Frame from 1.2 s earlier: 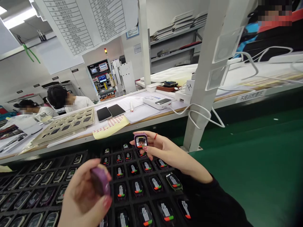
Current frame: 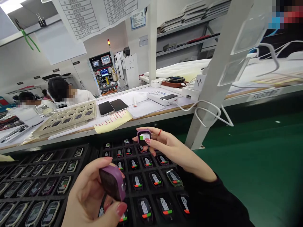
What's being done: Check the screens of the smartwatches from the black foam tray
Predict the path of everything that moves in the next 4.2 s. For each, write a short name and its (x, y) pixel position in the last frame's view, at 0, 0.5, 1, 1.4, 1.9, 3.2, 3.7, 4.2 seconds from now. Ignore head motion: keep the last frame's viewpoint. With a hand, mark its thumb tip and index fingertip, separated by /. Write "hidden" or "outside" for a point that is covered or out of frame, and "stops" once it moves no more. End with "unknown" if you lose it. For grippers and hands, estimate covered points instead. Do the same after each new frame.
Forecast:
purple smartwatch: (112, 182) (120, 157) (121, 154) (118, 153) (118, 152) (119, 152) (118, 150) (111, 147)
left hand: (125, 194)/(106, 161) (122, 162)/(116, 142) (128, 162)/(118, 140) (116, 153)/(117, 140) (124, 155)/(117, 140) (121, 154)/(118, 138) (122, 156)/(117, 138) (117, 152)/(109, 135)
right hand: (143, 138)/(136, 130) (142, 139)/(136, 131) (141, 139)/(135, 131) (140, 139)/(135, 131) (141, 141)/(135, 132) (140, 141)/(135, 132) (140, 145)/(135, 133) (140, 147)/(135, 134)

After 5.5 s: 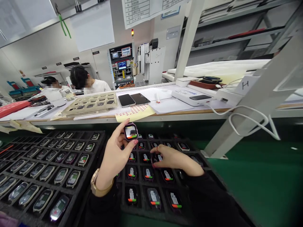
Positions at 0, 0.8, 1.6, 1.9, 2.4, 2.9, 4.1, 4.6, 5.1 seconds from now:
purple smartwatch: (131, 131) (149, 142) (136, 100) stops
clear screen protector film: hidden hidden (224, 150) (226, 144) (213, 142) (212, 142) (211, 142) (212, 142) (202, 140)
left hand: (137, 139)/(129, 120) (154, 152)/(151, 130) (139, 106)/(137, 95) (138, 108)/(137, 96) (137, 109)/(137, 97) (137, 109)/(137, 97) (138, 108)/(138, 97) stops
right hand: (153, 161)/(149, 152) (159, 146)/(156, 150) (259, 141)/(235, 149) (251, 133)/(236, 143) (226, 135)/(223, 143) (229, 132)/(216, 142) (231, 131)/(217, 141) (234, 131)/(218, 141) (223, 132)/(211, 138)

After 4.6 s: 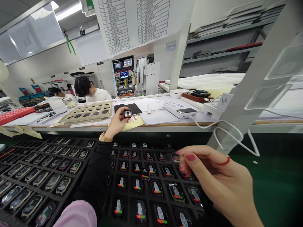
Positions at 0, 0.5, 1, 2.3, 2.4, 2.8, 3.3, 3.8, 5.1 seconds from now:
purple smartwatch: (127, 114) (127, 113) (139, 136) (143, 154) (143, 154) (143, 153) (143, 153) (142, 153) hidden
clear screen protector film: (171, 157) (167, 155) (160, 141) (144, 154) (144, 154) (144, 153) (143, 153) (142, 153) hidden
left hand: (129, 119)/(128, 109) (130, 118)/(128, 109) (143, 146)/(138, 127) (147, 167)/(142, 142) (148, 166)/(142, 142) (148, 165)/(142, 142) (147, 164)/(141, 141) (146, 164)/(142, 142) unknown
right hand: (183, 149)/(179, 156) (181, 148)/(175, 153) (167, 142)/(165, 134) (148, 153)/(150, 158) (149, 153)/(151, 159) (147, 153)/(150, 158) (146, 153)/(150, 158) (146, 151)/(148, 155) (168, 141)/(160, 143)

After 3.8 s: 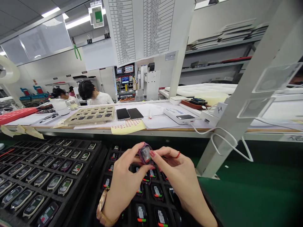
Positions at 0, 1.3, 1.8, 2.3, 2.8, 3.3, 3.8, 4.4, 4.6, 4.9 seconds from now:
purple smartwatch: (146, 154) hidden (71, 115) hidden hidden hidden hidden hidden hidden hidden
right hand: (150, 152)/(152, 157) (170, 144)/(163, 145) (185, 141)/(176, 142) (186, 142)/(177, 141) (198, 144)/(188, 143) (216, 150)/(204, 149) (173, 145)/(167, 145) (143, 145)/(145, 145) unknown

